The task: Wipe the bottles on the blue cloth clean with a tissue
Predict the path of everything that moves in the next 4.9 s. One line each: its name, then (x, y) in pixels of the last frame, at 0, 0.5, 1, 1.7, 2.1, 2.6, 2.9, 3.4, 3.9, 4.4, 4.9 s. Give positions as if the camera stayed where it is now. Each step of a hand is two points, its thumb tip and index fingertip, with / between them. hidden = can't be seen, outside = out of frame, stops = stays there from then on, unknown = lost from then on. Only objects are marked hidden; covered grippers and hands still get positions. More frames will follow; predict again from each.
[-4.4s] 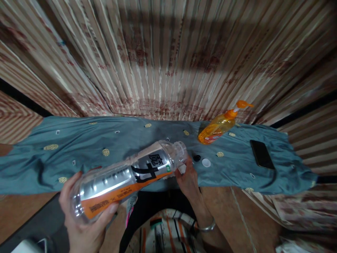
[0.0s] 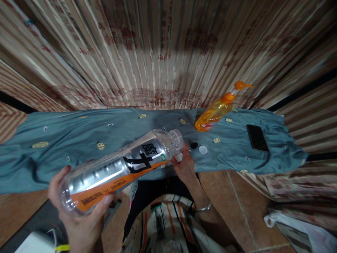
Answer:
left hand: (112, 192)/(61, 170) (111, 193)/(61, 170) (112, 192)/(63, 170) (113, 191)/(66, 168) (114, 192)/(65, 170) (115, 191)/(65, 170) (116, 191)/(66, 170) (117, 189)/(69, 169) unknown

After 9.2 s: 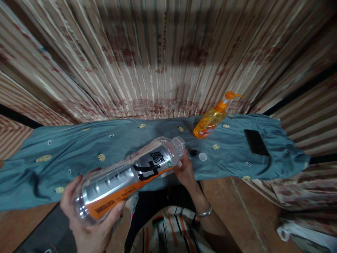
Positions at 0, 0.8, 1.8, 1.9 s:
left hand: (124, 199)/(76, 177) (118, 197)/(74, 180) stops

